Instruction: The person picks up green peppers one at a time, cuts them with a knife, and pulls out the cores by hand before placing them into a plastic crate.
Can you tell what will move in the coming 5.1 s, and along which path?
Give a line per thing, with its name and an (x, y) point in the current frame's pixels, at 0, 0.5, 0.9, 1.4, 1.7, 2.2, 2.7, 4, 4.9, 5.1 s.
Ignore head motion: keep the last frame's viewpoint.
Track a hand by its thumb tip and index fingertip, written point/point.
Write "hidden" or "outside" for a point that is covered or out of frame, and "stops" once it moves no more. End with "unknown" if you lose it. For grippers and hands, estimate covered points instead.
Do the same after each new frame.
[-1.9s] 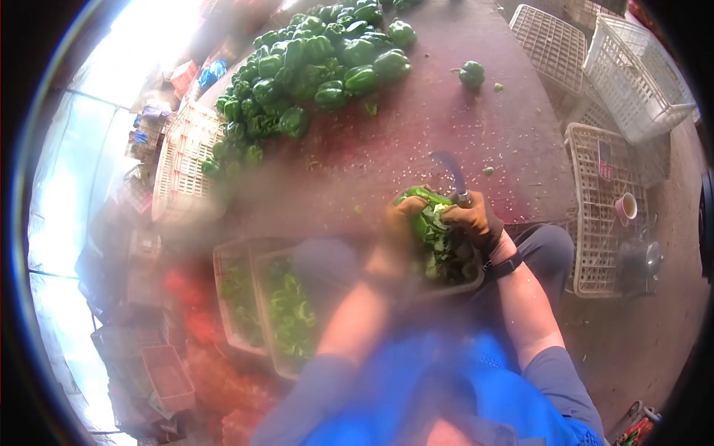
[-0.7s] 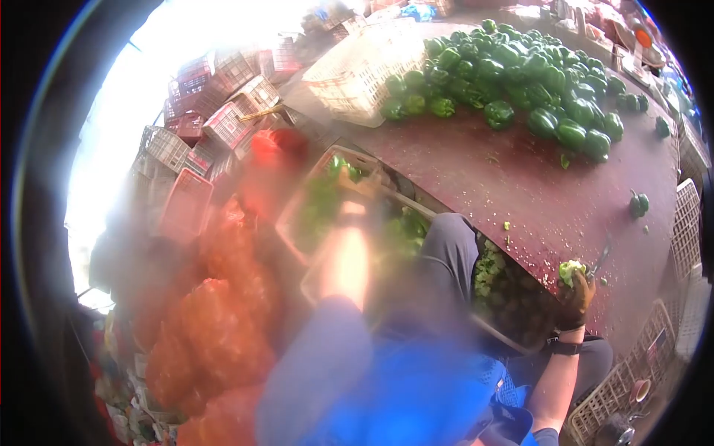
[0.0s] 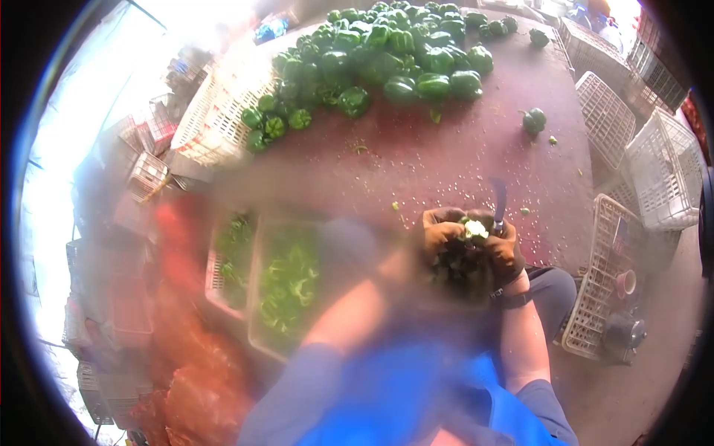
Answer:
curved knife: (500, 212) (496, 213) (488, 214) (463, 224) (451, 237) (479, 209) (495, 204) (490, 222) (521, 207) (519, 206)
pale pepper core: (474, 230) (473, 236) (463, 236) (451, 246) (443, 255) hidden hidden hidden hidden hidden
green bell pepper: (433, 86) (433, 86) (433, 86) (433, 86) (433, 86) (433, 86) (437, 92) (480, 194) (486, 212) (481, 214)
left hand: (460, 230)/(471, 218) (459, 237)/(467, 226) (450, 238)/(456, 228) (353, 201)/(357, 193) (229, 213)/(231, 209) (418, 109)/(400, 84) (447, 109)/(447, 85) (488, 197)/(467, 175) (490, 213)/(488, 192) (484, 220)/(484, 193)
right hand: (478, 237)/(472, 216) (473, 244)/(472, 224) (465, 242)/(464, 226) (456, 248)/(452, 233) (448, 261)/(444, 245) (468, 228)/(470, 215) (487, 220)/(487, 209) (487, 229)/(504, 206) (495, 224)/(495, 205) (492, 227)/(492, 212)

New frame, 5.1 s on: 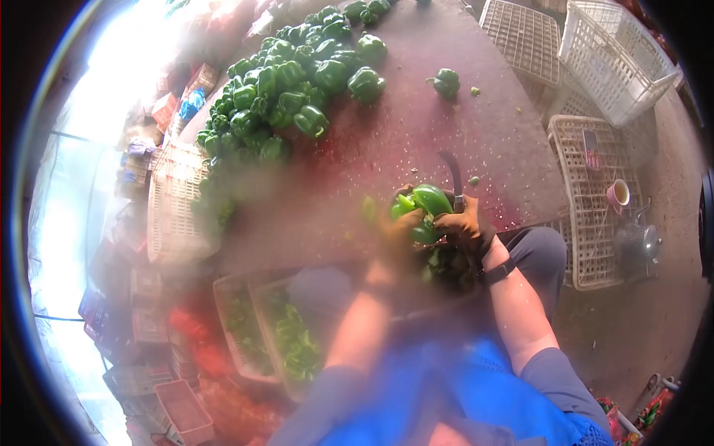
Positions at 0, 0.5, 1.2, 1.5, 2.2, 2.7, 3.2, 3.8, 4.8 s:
curved knife: (457, 185) (457, 181) (455, 181) (451, 183) (453, 183) (459, 173) (439, 182) (434, 186) (458, 177)
green bell pepper: (423, 211) (422, 202) (419, 202) (416, 204) (412, 208) (413, 209) (320, 237) hidden hidden
left hand: (425, 218)/(415, 190) (405, 198)/(396, 176) (439, 238)/(429, 205) (438, 238)/(436, 211) (401, 228)/(382, 199) (427, 223)/(394, 203) (309, 245)/(311, 224) (240, 266)/(244, 265) (384, 96)/(362, 71)
right hand: (437, 221)/(433, 203) (441, 208)/(440, 206) (437, 198)/(447, 198) (435, 207)/(441, 202) (439, 199)/(440, 197) (447, 205)/(442, 197) (432, 201)/(420, 194) (426, 203)/(417, 197) (448, 197)/(447, 187)

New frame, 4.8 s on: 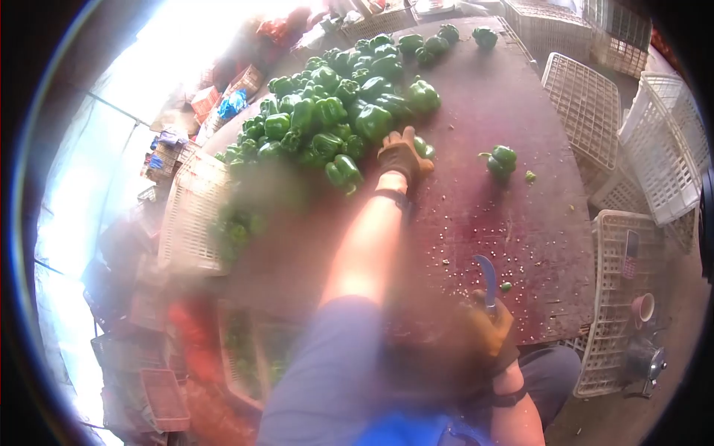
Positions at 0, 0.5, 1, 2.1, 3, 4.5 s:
curved knife: (491, 290) (462, 299) (450, 317) (477, 298) (473, 293) (441, 311)
green bell pepper: (415, 149) (439, 298) (426, 300) (448, 312) (437, 306) (346, 332)
left hand: (430, 165)/(410, 129) (440, 318)/(424, 280) (431, 305)/(419, 284) (440, 319)/(445, 298) (430, 337)/(432, 309) (330, 338)/(342, 314)
right hand: (474, 313)/(476, 295) (461, 322)/(468, 295) (448, 337)/(455, 310) (454, 329)/(462, 292) (447, 317)/(459, 293) (426, 347)/(416, 312)

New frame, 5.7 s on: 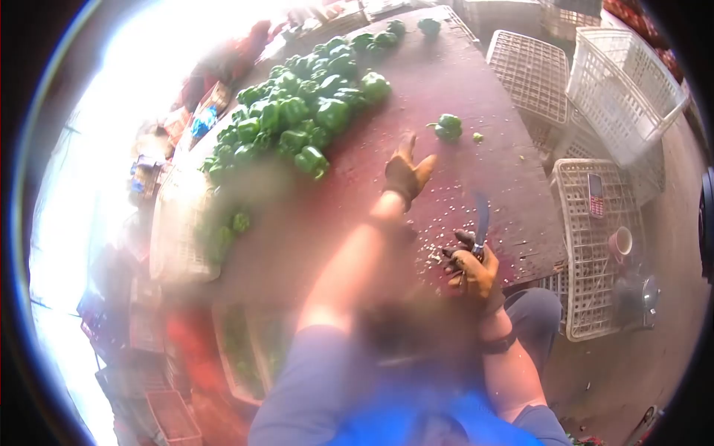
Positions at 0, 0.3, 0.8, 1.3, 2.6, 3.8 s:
curved knife: (481, 232) (497, 225) (441, 247) (435, 262) hidden (416, 270)
small green bell pepper: (447, 127) (449, 125) (422, 248) (418, 253) (424, 276) (405, 297)
left hand: (432, 158)/(413, 135) (457, 133)/(446, 111) (423, 243)/(418, 232) (414, 250)/(408, 242) (416, 288)/(417, 266) (405, 288)/(412, 277)
right hand: (461, 250)/(459, 235) (477, 250)/(478, 230) (439, 268)/(445, 247) (431, 272)/(442, 245) (439, 262)/(426, 263) (413, 306)/(408, 271)

